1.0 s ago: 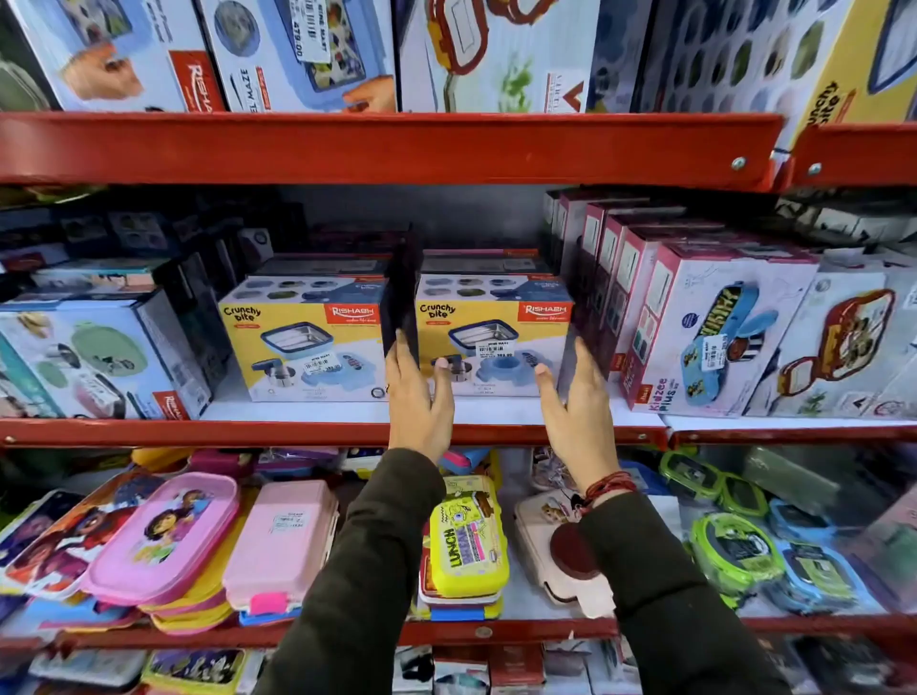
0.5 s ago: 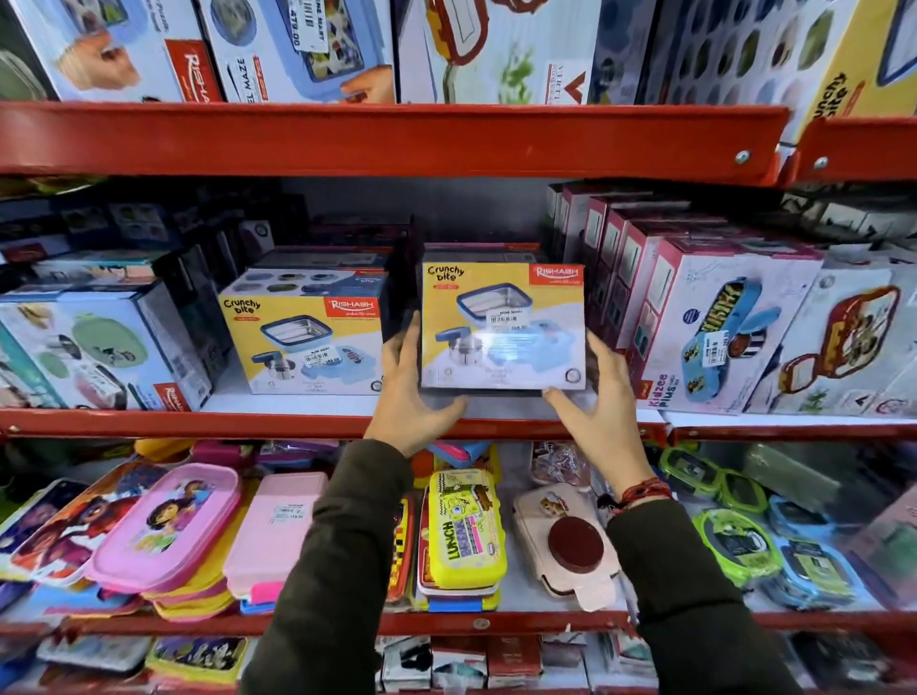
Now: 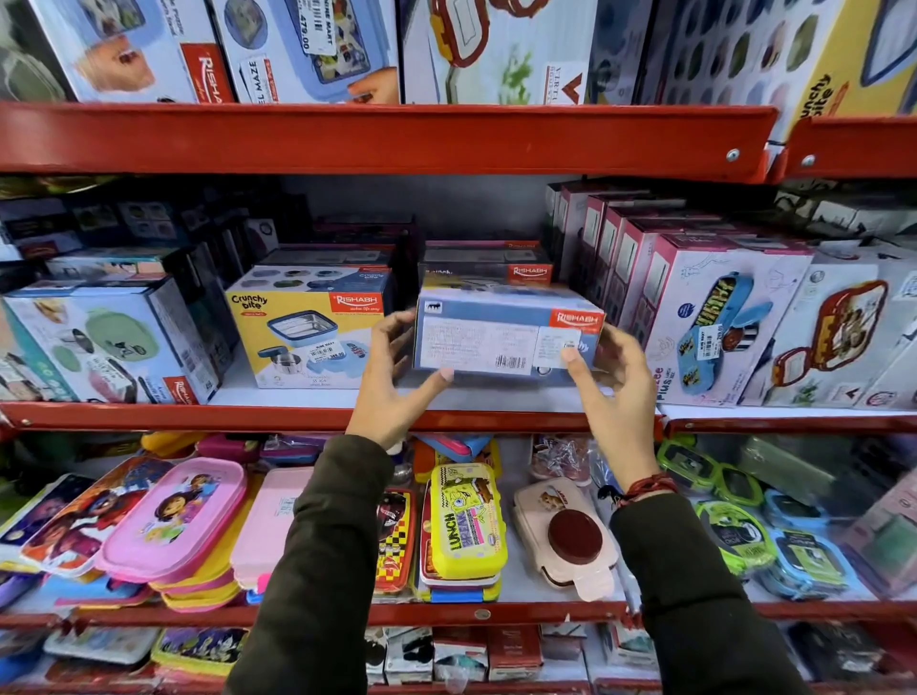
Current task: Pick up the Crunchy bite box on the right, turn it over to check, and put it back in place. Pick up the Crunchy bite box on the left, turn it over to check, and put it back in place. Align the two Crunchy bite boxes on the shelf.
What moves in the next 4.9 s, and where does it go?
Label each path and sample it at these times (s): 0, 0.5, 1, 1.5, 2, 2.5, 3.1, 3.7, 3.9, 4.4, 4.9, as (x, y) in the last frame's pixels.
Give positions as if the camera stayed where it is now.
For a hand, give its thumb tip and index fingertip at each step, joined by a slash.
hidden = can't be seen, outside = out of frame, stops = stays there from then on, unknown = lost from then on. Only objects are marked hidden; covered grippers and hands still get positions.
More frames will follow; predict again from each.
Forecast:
Crunchy bite lunch box carton: (507, 331) (494, 330) stops
Crunchy bite lunch box carton: (311, 330) (311, 330) (311, 330) (311, 330) (313, 328) (290, 323) (294, 336) (296, 330) (281, 332) (258, 354) (248, 353)
left hand: (452, 374)/(417, 324) (434, 352)/(410, 315) (432, 344)/(410, 313) (349, 344)/(335, 313) (271, 366)/(255, 350) (231, 383)/(201, 324) (227, 352)/(214, 316) (237, 334)/(226, 311) (194, 312)/(225, 304) (153, 348)/(201, 321) (251, 363)/(259, 327)
right hand: (566, 353)/(589, 326) (547, 352)/(569, 317) (541, 340)/(565, 313) (446, 361)/(452, 327) (354, 380)/(385, 351) (343, 363)/(368, 318) (353, 358)/(380, 311) (345, 346)/(381, 315) (351, 333)/(376, 316) (343, 355)/(359, 335) (433, 353)/(434, 331)

